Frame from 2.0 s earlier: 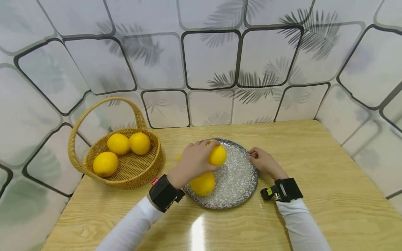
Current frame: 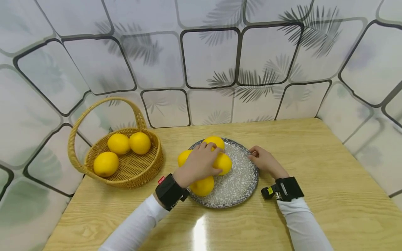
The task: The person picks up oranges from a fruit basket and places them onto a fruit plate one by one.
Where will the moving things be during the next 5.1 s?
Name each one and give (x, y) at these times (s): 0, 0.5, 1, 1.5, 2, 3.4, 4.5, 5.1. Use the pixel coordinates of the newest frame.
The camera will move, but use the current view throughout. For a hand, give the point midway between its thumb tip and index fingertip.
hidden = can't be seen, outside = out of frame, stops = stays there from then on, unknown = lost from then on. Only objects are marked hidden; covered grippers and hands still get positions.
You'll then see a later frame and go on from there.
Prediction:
orange: (140, 143) (140, 143) (140, 143) (140, 143) (140, 143) (143, 149) (146, 154) (146, 156)
left hand: (223, 161) (222, 161) (212, 148) (176, 132) (139, 126) (148, 142) (151, 152) (149, 153)

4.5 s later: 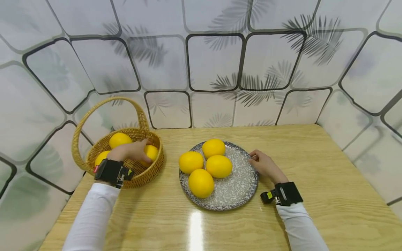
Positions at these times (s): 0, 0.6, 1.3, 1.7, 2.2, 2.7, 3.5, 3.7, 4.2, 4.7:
orange: (148, 154) (148, 156) (149, 148) (151, 143) (168, 139) (180, 138) (220, 142) (229, 146) (237, 153) (238, 158)
left hand: (152, 153) (150, 153) (150, 146) (152, 141) (169, 137) (182, 137) (220, 140) (230, 143) (241, 152) (242, 156)

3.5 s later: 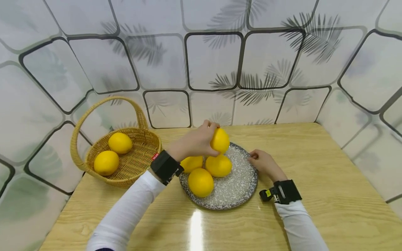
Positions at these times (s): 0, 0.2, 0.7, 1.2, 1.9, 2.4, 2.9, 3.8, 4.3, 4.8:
orange: (219, 141) (229, 145) (236, 152) (237, 157) (239, 155) stops
left hand: (219, 140) (230, 143) (240, 151) (241, 155) (242, 155) (242, 158) (240, 158) (212, 145) (179, 131) (138, 128)

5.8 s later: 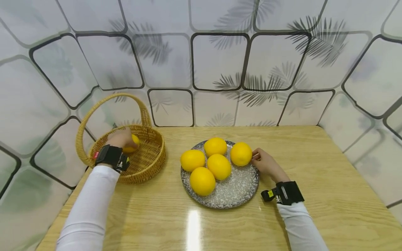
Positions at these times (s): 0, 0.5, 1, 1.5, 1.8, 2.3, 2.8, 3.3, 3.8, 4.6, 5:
orange: (130, 143) (133, 144) (136, 147) (140, 151) (141, 151) (141, 150) (144, 137) (148, 135) (157, 136) (189, 141) (214, 151)
left hand: (133, 137) (137, 137) (141, 140) (145, 145) (146, 145) (147, 144) (147, 133) (151, 134) (159, 135) (193, 142) (216, 151)

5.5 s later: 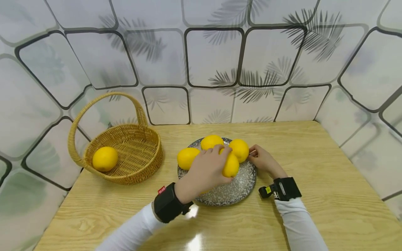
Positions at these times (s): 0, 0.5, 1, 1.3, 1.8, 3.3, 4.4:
orange: (228, 165) (242, 175) (244, 179) (243, 178) (242, 176) (238, 175) (238, 175)
left hand: (231, 164) (245, 177) (248, 180) (247, 180) (248, 181) (224, 163) (121, 134)

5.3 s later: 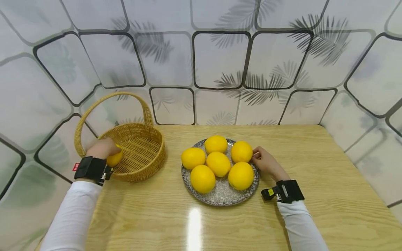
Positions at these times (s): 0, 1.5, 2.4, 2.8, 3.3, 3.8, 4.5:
orange: hidden (123, 152) (133, 141) (137, 138) (158, 144) (191, 163) (224, 182)

